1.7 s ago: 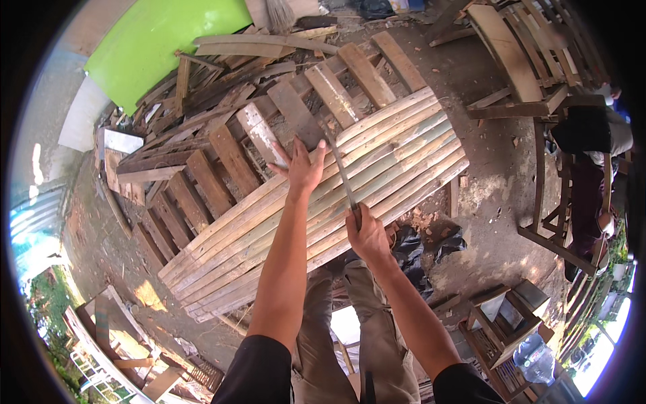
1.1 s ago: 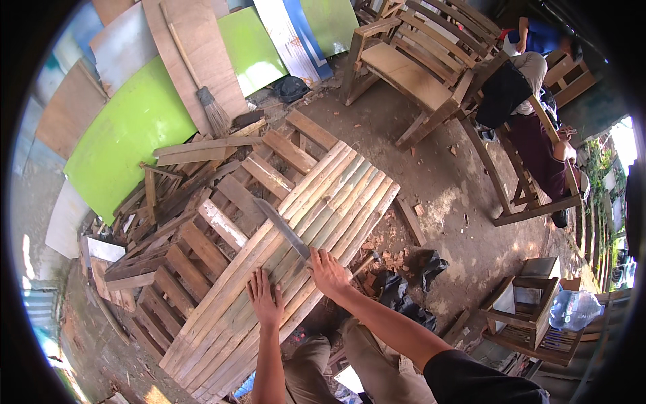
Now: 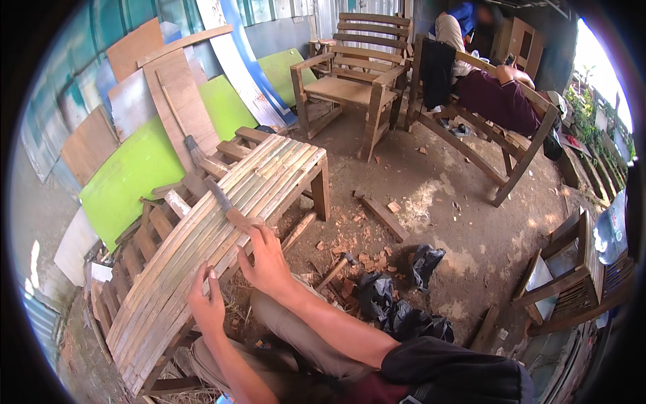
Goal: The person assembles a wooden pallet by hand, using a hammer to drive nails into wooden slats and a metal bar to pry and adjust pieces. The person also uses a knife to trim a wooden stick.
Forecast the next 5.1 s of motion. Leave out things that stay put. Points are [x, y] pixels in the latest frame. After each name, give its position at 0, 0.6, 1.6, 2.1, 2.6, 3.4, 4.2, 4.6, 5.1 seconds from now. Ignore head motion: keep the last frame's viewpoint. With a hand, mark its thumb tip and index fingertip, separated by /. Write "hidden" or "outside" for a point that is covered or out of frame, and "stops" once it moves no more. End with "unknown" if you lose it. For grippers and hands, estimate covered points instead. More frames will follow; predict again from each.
left hand: [211, 271]/[206, 261] [335, 296]/[327, 286] [330, 296]/[328, 288] [240, 377]/[238, 367] outside outside outside outside unknown
right hand: [242, 247]/[246, 223] [389, 298]/[391, 298] [381, 300]/[387, 297] [265, 311]/[269, 312] outside outside outside outside outside

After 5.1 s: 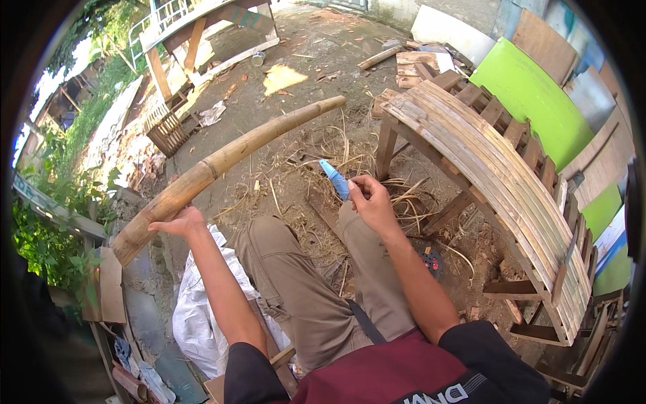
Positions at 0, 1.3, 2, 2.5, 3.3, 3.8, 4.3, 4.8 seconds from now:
machete with wooden handle: [565, 261] [565, 261] [565, 261] [565, 240] [363, 91] [344, 74] outside hidden
long split bamboo half: [224, 159] [228, 184] [302, 136] [310, 112] [193, 66] [128, 21] [111, 3] [122, 28]
left hand: [149, 232]/[154, 203] [166, 255]/[179, 201] [408, 157]/[356, 118] [410, 135]/[353, 89] [103, 37]/[108, 35] unknown
right hand: [349, 184]/[349, 184] [362, 179]/[361, 190] [551, 246]/[562, 249] [556, 242]/[555, 248] [355, 127]/[360, 140] [346, 116]/[357, 134] outside unknown

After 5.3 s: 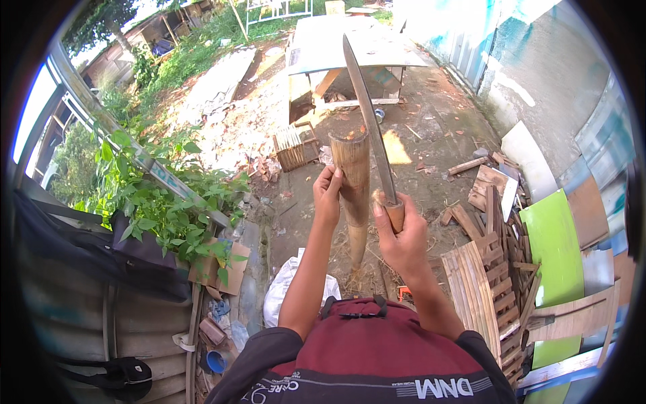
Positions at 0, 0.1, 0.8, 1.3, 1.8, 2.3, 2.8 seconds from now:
machete with wooden handle: [374, 136] [368, 131] [335, 153] [345, 148] [347, 150] [342, 159] [324, 184]
long split bamboo half: [354, 192] [354, 191] [342, 204] [348, 201] [349, 204] [350, 214] [348, 225]
left hand: [338, 168]/[343, 172] [337, 172]/[343, 175] [321, 196]/[331, 185] [328, 194]/[338, 187] [328, 196]/[338, 190] [350, 199]/[329, 173] [341, 216]/[315, 198]
right hand: [375, 208]/[385, 197] [371, 208]/[383, 195] [351, 231]/[366, 212] [360, 227]/[376, 208] [363, 229]/[377, 213] [361, 245]/[376, 226] [351, 272]/[369, 244]

